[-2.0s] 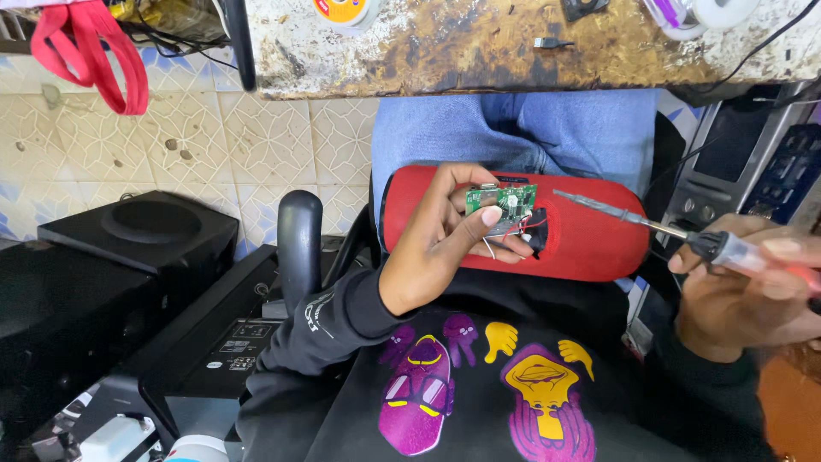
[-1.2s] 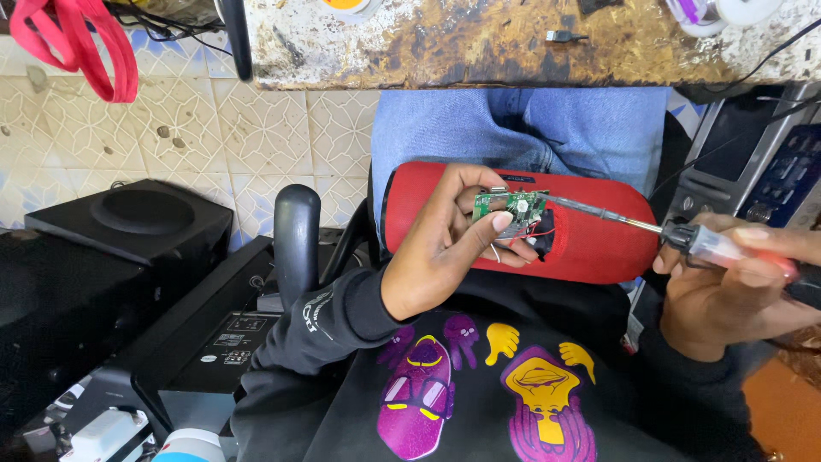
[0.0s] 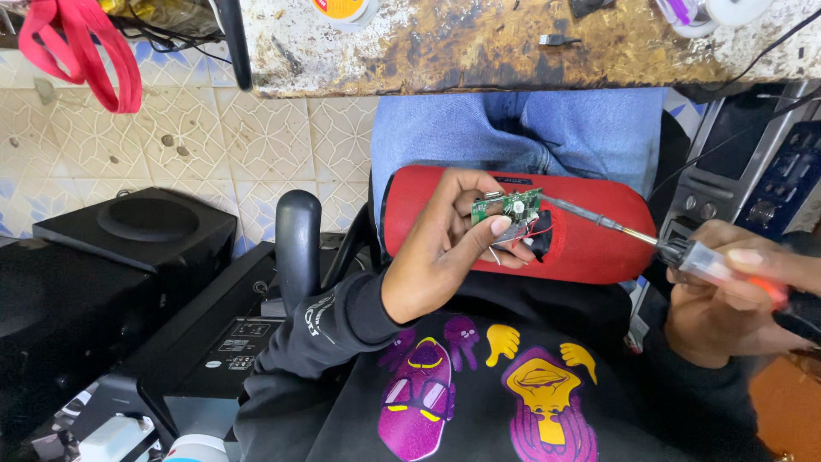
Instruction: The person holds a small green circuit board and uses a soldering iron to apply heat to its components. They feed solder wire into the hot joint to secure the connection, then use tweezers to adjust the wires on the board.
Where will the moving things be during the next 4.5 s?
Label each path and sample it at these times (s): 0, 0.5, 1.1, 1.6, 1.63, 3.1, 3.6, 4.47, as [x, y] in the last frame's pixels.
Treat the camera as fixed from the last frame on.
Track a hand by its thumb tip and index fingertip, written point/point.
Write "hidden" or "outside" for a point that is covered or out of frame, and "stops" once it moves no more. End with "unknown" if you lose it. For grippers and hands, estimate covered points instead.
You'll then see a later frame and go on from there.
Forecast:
left hand: [501, 223]/[498, 200] [500, 220]/[498, 195] [499, 222]/[499, 196] [497, 222]/[496, 198] [497, 222]/[496, 198] [500, 227]/[500, 201] [505, 231]/[504, 205] [511, 236]/[515, 208]
right hand: [721, 294]/[705, 273] [708, 260]/[685, 272] [711, 262]/[681, 271] [709, 265]/[691, 263] [715, 269]/[701, 259] [703, 259]/[681, 269] [699, 275]/[737, 254] [751, 256]/[749, 248]

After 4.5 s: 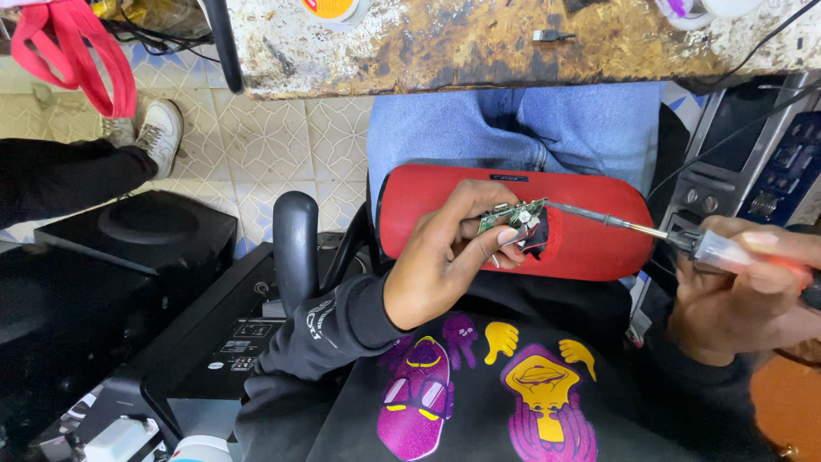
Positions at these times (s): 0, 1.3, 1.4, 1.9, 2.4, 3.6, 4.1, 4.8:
small green circuit board: [512, 218] [513, 224] [513, 225] [514, 227] [516, 229] [520, 236] [518, 235] [514, 228]
soldering iron with clear and black handle: [695, 244] [615, 193] [609, 193] [606, 183] [609, 170] [598, 170] stops
left hand: [507, 233]/[511, 205] [506, 234]/[512, 209] [506, 237]/[512, 211] [508, 239]/[514, 213] [510, 240]/[516, 215] [513, 248]/[520, 227] [512, 247]/[519, 222] [507, 241]/[516, 213]
right hand: [752, 249]/[750, 241] [611, 225]/[613, 210] [597, 227]/[610, 216] [599, 232]/[589, 224] [582, 221]/[584, 210] [570, 233]/[585, 204] [571, 231]/[584, 203] [564, 226]/[583, 201]

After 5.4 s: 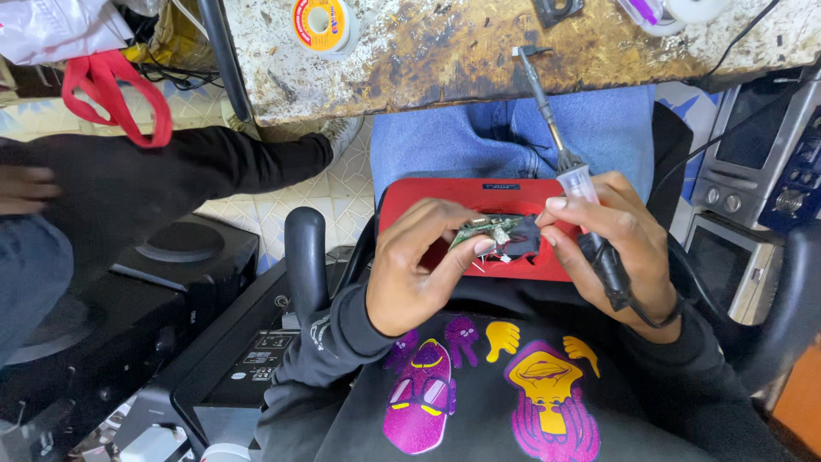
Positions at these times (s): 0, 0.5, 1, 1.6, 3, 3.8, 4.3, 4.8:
small green circuit board: [485, 231] [490, 215] [490, 206] stops
soldering iron with clear and black handle: [575, 177] [575, 180] [577, 179] [672, 184] [691, 185] [662, 157] [584, 199] [601, 187]
solder wire spool with orange label: [322, 24] [322, 24] [322, 24] [322, 24] [434, 174] [396, 164] [445, 234] [444, 269]
left hand: [484, 241]/[482, 221] [483, 210]/[492, 187] [485, 208]/[487, 173] [332, 68]/[297, 30] [463, 204]/[474, 149] [427, 199]/[444, 154] [455, 311]/[479, 221] [464, 274]/[469, 279]
right hand: [547, 230]/[557, 204] [549, 230]/[557, 208] [561, 230]/[561, 209] [649, 248]/[659, 200] [770, 201]/[725, 180] [728, 142]/[682, 155] [570, 267]/[588, 218] [576, 233]/[576, 226]

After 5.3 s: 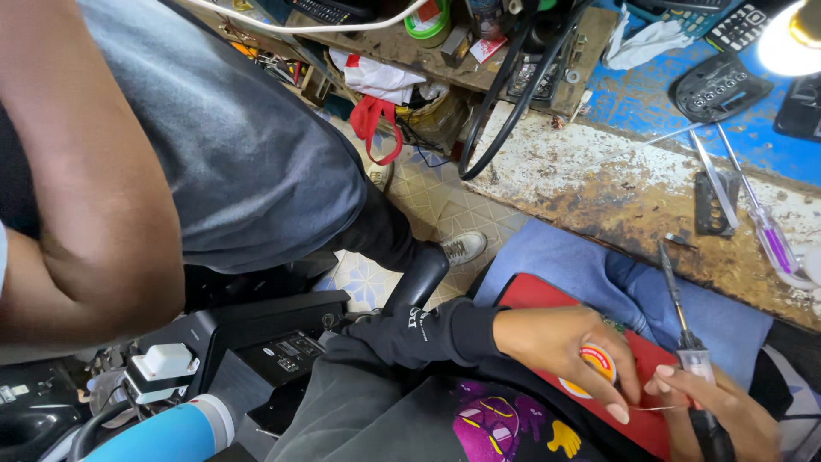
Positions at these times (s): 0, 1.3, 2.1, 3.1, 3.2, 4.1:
soldering iron with clear and black handle: [694, 357] [736, 380] outside [756, 352] [753, 353] [746, 354]
solder wire spool with orange label: [588, 371] [583, 331] [577, 283] [578, 268] stops
left hand: [619, 416]/[633, 403] [630, 351]/[616, 353] [616, 297]/[590, 300] [614, 290]/[592, 286] stops
right hand: [668, 385]/[659, 373] [715, 406]/[710, 393] [819, 407]/outside [789, 343]/[779, 351] [785, 344]/[776, 353] [775, 347]/[767, 352]

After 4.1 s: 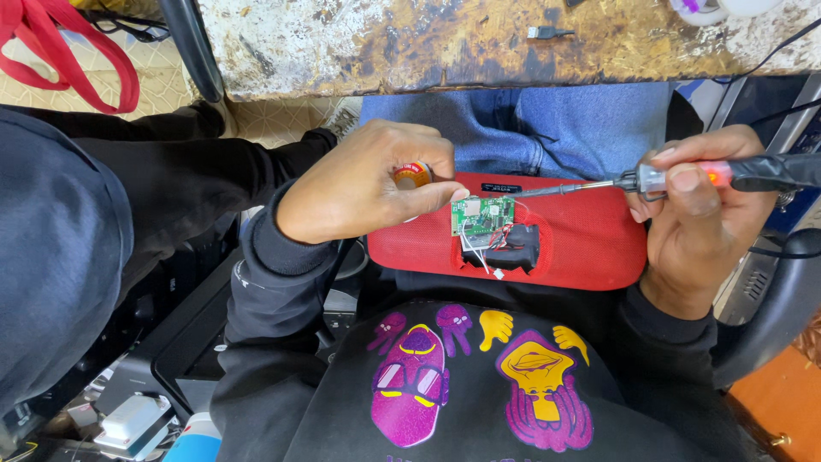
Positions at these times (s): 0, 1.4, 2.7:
soldering iron with clear and black handle: [645, 181] [640, 135] [641, 136]
solder wire spool with orange label: [410, 184] [361, 222] [293, 88]
left hand: [465, 190]/[434, 195] [427, 232]/[398, 226] [294, 39]/[310, 50]
right hand: [678, 165]/[668, 162] [666, 123]/[649, 123] [674, 130]/[653, 122]

